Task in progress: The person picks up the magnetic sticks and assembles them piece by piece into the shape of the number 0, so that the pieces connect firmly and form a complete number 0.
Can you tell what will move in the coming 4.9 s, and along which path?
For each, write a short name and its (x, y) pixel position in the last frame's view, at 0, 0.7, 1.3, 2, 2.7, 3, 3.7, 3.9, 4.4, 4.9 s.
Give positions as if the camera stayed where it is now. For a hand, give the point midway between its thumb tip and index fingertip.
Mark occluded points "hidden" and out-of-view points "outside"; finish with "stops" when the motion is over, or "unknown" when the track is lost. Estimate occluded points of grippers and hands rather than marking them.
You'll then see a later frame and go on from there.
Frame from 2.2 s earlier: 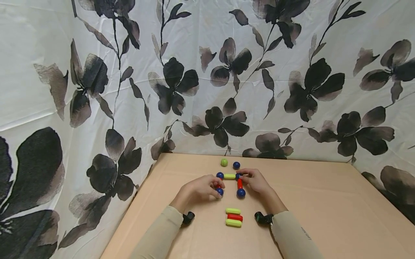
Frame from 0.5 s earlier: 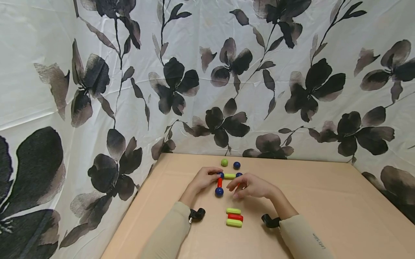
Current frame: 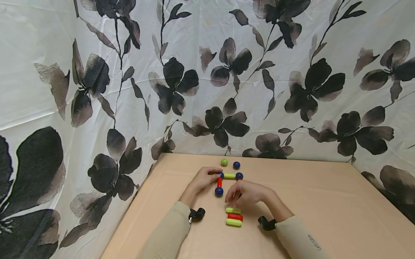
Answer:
lime green magnetic stick: (233, 211) (230, 207) (233, 202) (237, 197) (241, 197) (243, 198) (243, 202) stops
right hand: (229, 207) (224, 207) (225, 206) (230, 194) (236, 199) (237, 200) (238, 204) (238, 205) (237, 204) (238, 182)

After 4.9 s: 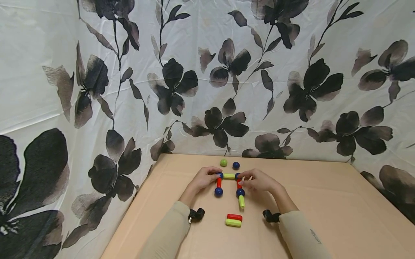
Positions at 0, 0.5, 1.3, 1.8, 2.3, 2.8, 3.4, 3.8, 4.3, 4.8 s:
red magnetic stick: (235, 217) (235, 217) (235, 217) (235, 217) (235, 217) (235, 217) (234, 218) (233, 216) (231, 202) (223, 201)
left hand: (219, 174) (219, 174) (218, 171) (225, 180) (233, 210) (234, 222) (234, 223) (231, 219) (228, 209) (226, 207)

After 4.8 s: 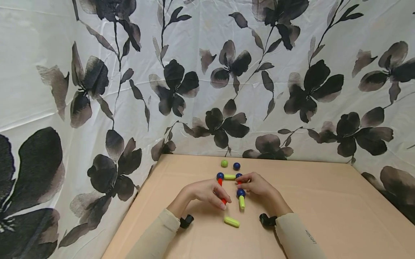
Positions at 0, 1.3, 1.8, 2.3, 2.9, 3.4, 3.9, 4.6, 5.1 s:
left hand: (226, 207) (222, 207) (223, 203) (221, 177) stops
right hand: (236, 185) (236, 186) (236, 185) (236, 185) (236, 185) (238, 179) (238, 166) (234, 164) (235, 168)

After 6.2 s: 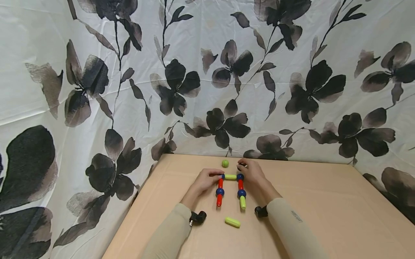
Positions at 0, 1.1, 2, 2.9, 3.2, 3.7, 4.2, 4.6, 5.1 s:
blue magnetic ball: (241, 168) (241, 178) (244, 192) (244, 206) (245, 210) (246, 211) stops
right hand: (237, 165) (237, 181) (242, 195) (241, 209) (242, 213) (244, 215) (239, 189) stops

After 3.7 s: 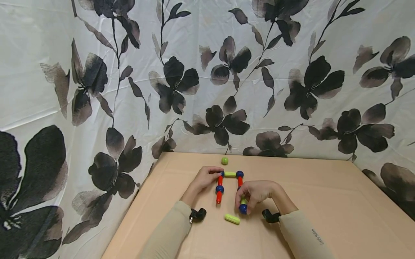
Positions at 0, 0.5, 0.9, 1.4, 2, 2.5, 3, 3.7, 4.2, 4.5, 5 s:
lime green magnetic ball: (224, 161) (224, 161) (224, 161) (224, 161) (224, 161) (224, 161) (224, 161) (225, 162) (224, 165) (224, 162) (222, 170)
left hand: (221, 173) (221, 173) (221, 173) (221, 173) (221, 173) (219, 160) (222, 159) (229, 161) (226, 164) (226, 162) (224, 170)
right hand: (241, 212) (236, 186) stops

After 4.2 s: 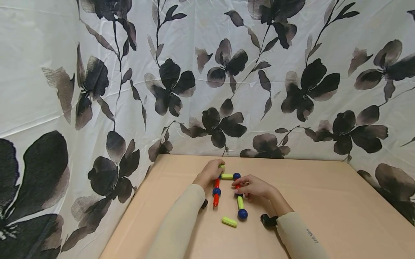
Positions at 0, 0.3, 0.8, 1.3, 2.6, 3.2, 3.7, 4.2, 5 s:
lime green magnetic ball: (222, 168) (221, 164) (219, 172) (219, 183) (217, 208) (216, 210) (216, 212) (216, 212) hidden
left hand: (223, 167) (223, 164) (222, 172) (220, 184) (218, 211) (216, 214) (217, 216) (218, 216) (229, 227)

